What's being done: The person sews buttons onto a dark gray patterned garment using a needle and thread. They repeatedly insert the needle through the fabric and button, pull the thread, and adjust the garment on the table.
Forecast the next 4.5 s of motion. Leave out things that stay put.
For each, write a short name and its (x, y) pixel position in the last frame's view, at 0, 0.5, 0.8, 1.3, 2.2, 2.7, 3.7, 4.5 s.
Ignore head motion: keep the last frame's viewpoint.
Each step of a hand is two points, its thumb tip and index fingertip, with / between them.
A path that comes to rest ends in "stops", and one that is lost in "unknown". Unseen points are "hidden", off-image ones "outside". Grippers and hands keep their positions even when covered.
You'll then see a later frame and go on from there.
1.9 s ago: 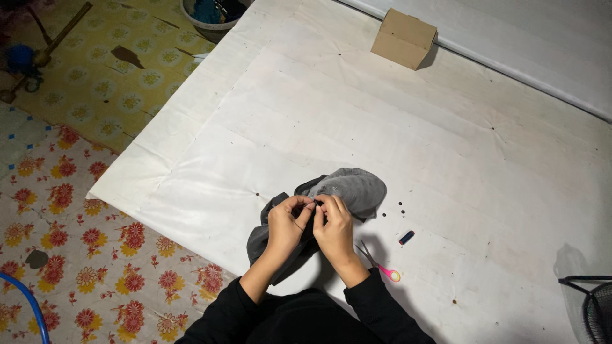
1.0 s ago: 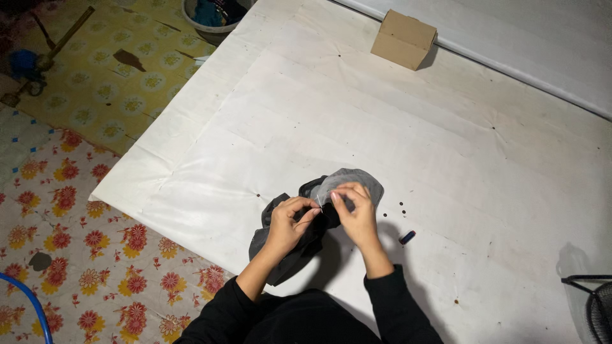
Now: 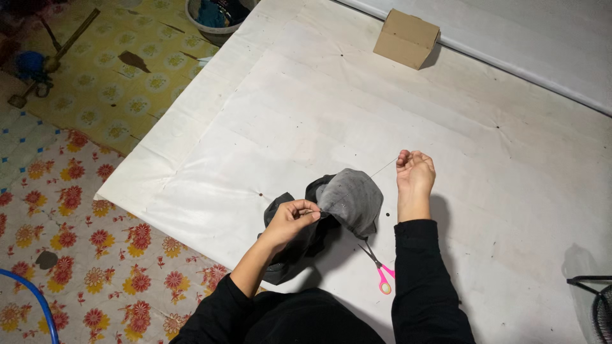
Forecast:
sewing needle with thread: (398, 159) (324, 204) (325, 211) (325, 212) (327, 215) stops
right hand: (417, 153)/(413, 153) (329, 202)/(326, 198) (330, 214)/(328, 211) (329, 217)/(326, 214) stops

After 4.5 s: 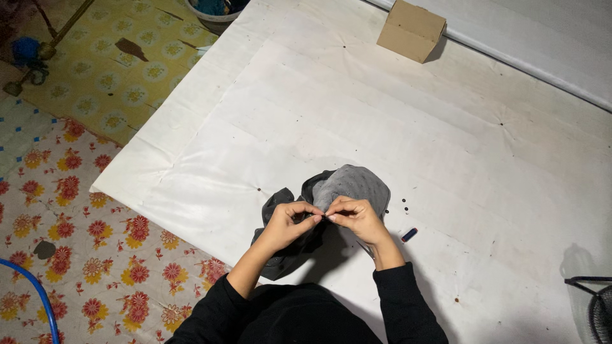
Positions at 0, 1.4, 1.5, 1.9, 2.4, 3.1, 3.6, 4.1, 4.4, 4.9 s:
sewing needle with thread: (324, 215) (328, 217) (328, 217) (327, 217) (323, 208) (339, 193) (392, 212) (357, 203) (331, 202) (320, 206)
left hand: (319, 219)/(322, 215) (322, 218)/(324, 216) (321, 219)/(324, 216) (320, 219)/(323, 217) (320, 213)/(320, 199) (317, 202)/(317, 192) (321, 199)/(322, 190) (314, 200)/(317, 201) stops
right hand: (331, 218)/(327, 215) (333, 220)/(331, 216) (332, 221)/(330, 217) (331, 221)/(328, 217) (329, 215)/(327, 207) (360, 186)/(355, 186) (392, 212)/(388, 212) (362, 205)/(358, 198) (335, 205)/(332, 201) (325, 211)/(323, 207)

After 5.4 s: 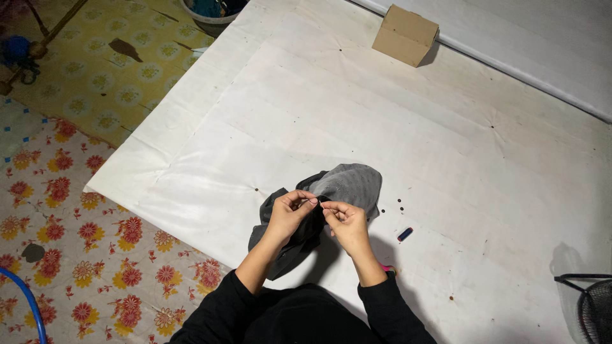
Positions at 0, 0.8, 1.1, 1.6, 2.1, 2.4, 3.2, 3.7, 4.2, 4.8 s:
dark gray patterned garment: (316, 212) (321, 210) (321, 216) (323, 214) (321, 221) (318, 226) stops
sewing needle with thread: (320, 204) (322, 203) (324, 205) (329, 205) (331, 202) (329, 208) (359, 157) (401, 120) (404, 121) (397, 124)
left hand: (314, 203)/(315, 199) (318, 204)/(317, 200) (323, 210)/(322, 205) (326, 211)/(323, 207) (324, 217)/(324, 213) (326, 221)/(325, 217) (322, 221)/(320, 217) (325, 227)/(327, 226) (324, 227)/(326, 223) (323, 230)/(322, 226)
right hand: (325, 210)/(322, 205) (325, 208)/(323, 205) (326, 208)/(324, 209) (329, 210)/(335, 199) (336, 202)/(334, 201) (331, 208)/(331, 213) (365, 152)/(359, 157) (411, 111)/(404, 114) (411, 116)/(405, 119) (396, 126)/(396, 124)

